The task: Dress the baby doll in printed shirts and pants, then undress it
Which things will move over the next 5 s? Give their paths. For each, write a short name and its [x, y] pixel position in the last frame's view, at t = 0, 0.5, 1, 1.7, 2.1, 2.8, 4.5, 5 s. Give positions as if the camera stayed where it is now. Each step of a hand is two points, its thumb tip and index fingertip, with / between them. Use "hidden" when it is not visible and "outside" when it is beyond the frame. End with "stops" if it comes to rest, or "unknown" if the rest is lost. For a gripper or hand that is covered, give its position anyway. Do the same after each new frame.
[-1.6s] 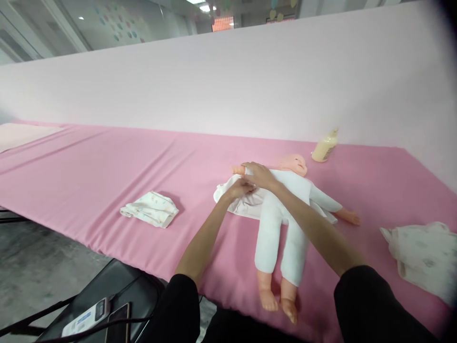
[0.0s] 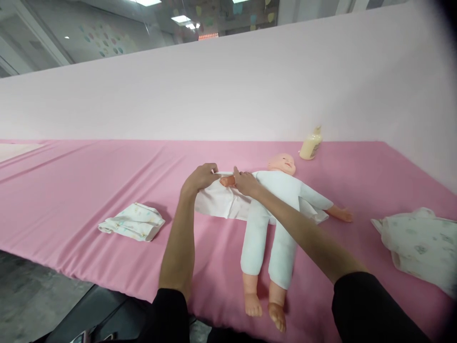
white printed baby shirt: [221, 199] [226, 198] [233, 201] [240, 194] [240, 194] [244, 196] [249, 185] [298, 203]
left hand: [220, 176]/[217, 177] [236, 165]/[232, 171] [243, 174]/[231, 177] [258, 160]/[255, 163] [259, 172]/[253, 172] [265, 173]/[261, 172] [307, 190]/[309, 181] [306, 183]/[305, 177]
right hand: [235, 184]/[234, 169] [237, 184]/[233, 174] [251, 187]/[254, 174] [253, 187]/[256, 171] [270, 182]/[270, 173] [291, 175]/[294, 180] [323, 187]/[326, 172] [318, 194]/[321, 197]

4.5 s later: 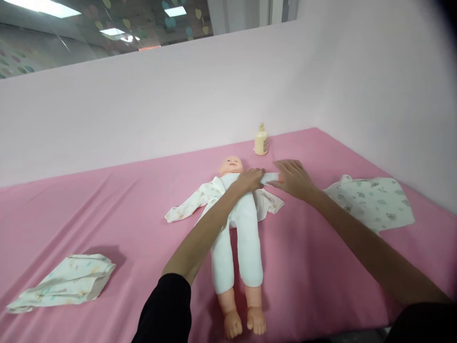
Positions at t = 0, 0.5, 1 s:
white printed baby shirt: [209, 195] [258, 200] [270, 195]
right hand: [272, 180]/[272, 166] [271, 186]/[275, 188] [312, 159]/[306, 159]

